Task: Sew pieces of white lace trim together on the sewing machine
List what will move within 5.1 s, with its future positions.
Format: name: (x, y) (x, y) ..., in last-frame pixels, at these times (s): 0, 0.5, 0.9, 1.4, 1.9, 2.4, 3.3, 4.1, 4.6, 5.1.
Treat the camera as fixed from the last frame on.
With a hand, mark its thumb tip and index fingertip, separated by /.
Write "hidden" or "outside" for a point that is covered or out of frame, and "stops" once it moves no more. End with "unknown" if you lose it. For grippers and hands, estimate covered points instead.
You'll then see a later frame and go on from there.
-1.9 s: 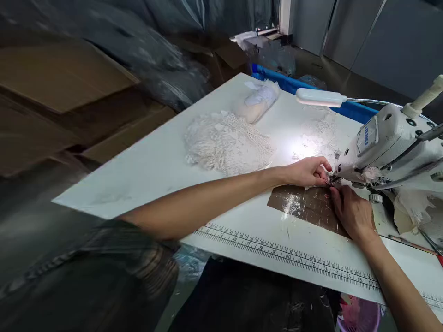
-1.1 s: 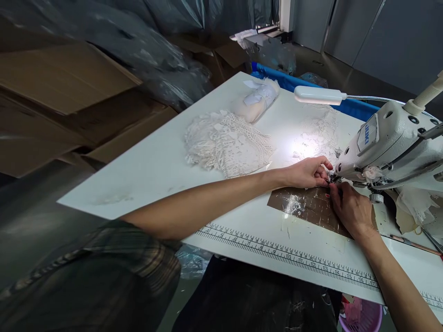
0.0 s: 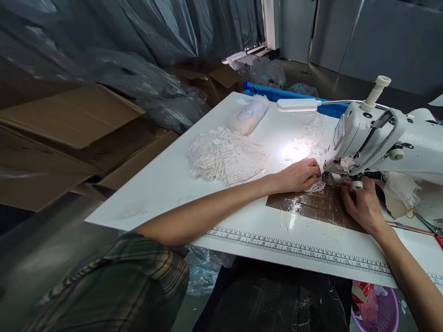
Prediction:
white lace piece: (316, 184) (316, 185) (316, 186) (316, 187) (318, 186) (319, 184) (319, 184) (317, 172) (317, 169) (318, 168)
left hand: (317, 177)/(318, 179) (316, 181)/(315, 184) (317, 182)/(320, 186) (318, 183)/(316, 185) (317, 184)/(315, 188) (316, 185)/(317, 188) (317, 185)/(317, 188) (316, 187)/(315, 189) (314, 189)/(316, 183) (315, 184)/(319, 177)
right hand: (343, 188)/(341, 186) (345, 186)/(341, 186) (344, 189)/(338, 189) (343, 188)/(338, 189) (336, 187)/(329, 186) (332, 191)/(322, 186) (331, 192)/(320, 188) (327, 194)/(319, 187) (336, 186)/(329, 189) (344, 185)/(342, 184)

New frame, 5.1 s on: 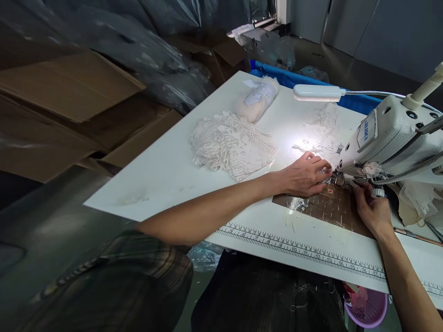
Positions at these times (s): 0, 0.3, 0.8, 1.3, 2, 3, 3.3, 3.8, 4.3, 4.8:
white lace piece: hidden hidden hidden hidden (250, 151) (301, 207) (322, 220) (368, 265) (362, 257) (367, 245)
left hand: (325, 183)/(329, 176) (327, 178)/(326, 163) (318, 159)/(316, 162) (321, 159)/(326, 153) (255, 164)/(251, 165) (312, 189)/(308, 190) (334, 201)/(326, 203) (314, 283)/(322, 270) (355, 249)/(342, 234) (355, 227)/(349, 230)
right hand: (356, 187)/(352, 185) (355, 188)/(351, 187) (353, 188)/(349, 185) (351, 192)/(345, 186) (345, 195)/(341, 189) (347, 194)/(340, 189) (348, 217)/(327, 196) (358, 208)/(350, 205) (353, 197)/(345, 196) (376, 200)/(335, 215)

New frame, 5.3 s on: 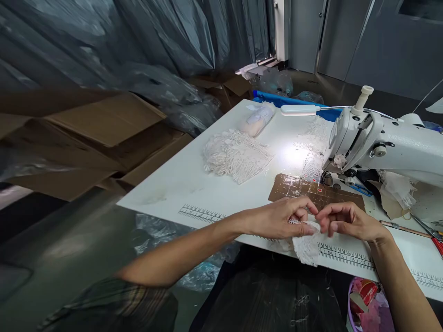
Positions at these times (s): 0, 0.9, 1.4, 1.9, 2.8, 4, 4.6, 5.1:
white lace piece: (306, 240) (297, 200) (300, 203) (304, 206) (303, 183) (308, 190) stops
left hand: (318, 235)/(318, 220) (301, 180)/(302, 176) (312, 192)/(313, 191) (314, 197)/(308, 200) (322, 167)/(320, 169) (314, 191)/(308, 195) (314, 203)/(313, 201) (317, 189)/(313, 192)
right hand: (328, 233)/(315, 224) (331, 189)/(331, 189) (333, 191)/(329, 188) (317, 202)/(317, 209) (321, 192)/(314, 177) (324, 206)/(312, 198) (337, 201)/(327, 203) (330, 206)/(319, 202)

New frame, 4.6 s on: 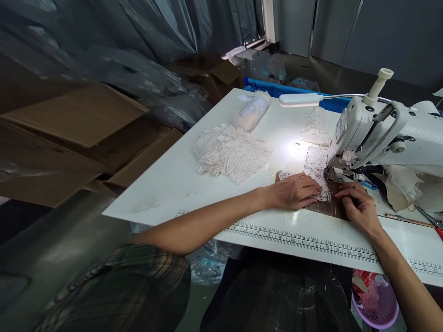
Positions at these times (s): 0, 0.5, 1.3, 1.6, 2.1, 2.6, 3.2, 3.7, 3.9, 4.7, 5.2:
left hand: (318, 199)/(317, 197) (322, 186)/(317, 188) (319, 204)/(314, 204) (318, 200)/(315, 200) (321, 199)/(317, 190) (312, 204)/(318, 196) (318, 192)/(316, 193) (317, 197)/(315, 200) (317, 202)/(315, 205) (316, 193)/(314, 196) (319, 203)/(314, 199)
right hand: (341, 196)/(331, 198) (335, 202)/(323, 198) (328, 207)/(318, 201) (337, 198)/(327, 193) (325, 208)/(314, 198) (340, 196)/(327, 189) (330, 208)/(315, 200) (335, 201)/(321, 188) (332, 201)/(319, 188) (329, 208)/(315, 198) (331, 200)/(316, 192)

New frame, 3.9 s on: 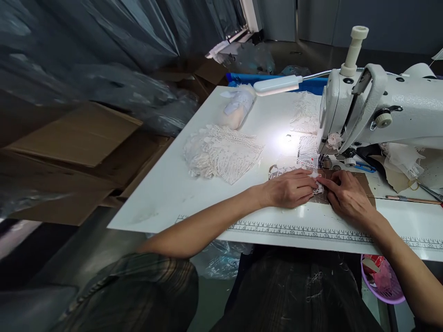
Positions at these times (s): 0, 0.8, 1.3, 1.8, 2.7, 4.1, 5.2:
left hand: (313, 191)/(312, 195) (311, 183)/(310, 186) (315, 193)/(311, 189) (312, 191)/(312, 181) (310, 193)/(309, 193) (310, 190)/(311, 192) (309, 194)/(309, 197)
right hand: (329, 189)/(316, 177) (327, 196)/(312, 188) (327, 188)/(312, 181) (327, 187)/(312, 181) (330, 187)/(313, 178) (330, 196)/(314, 197) (328, 194)/(312, 190)

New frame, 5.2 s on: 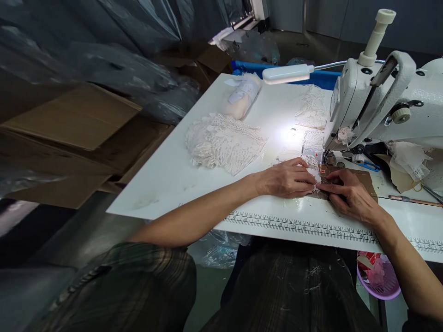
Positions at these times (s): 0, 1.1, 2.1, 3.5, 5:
white lace piece: (313, 175) (311, 173) (313, 174) (318, 163) (316, 158)
left hand: (311, 190)/(311, 192) (312, 189)/(312, 188) (315, 185)/(317, 176) (316, 168)/(322, 167) (321, 161)/(319, 161)
right hand: (330, 191)/(314, 186) (327, 192)/(312, 187) (327, 192)/(313, 187) (329, 182)/(317, 176) (331, 175)/(322, 164)

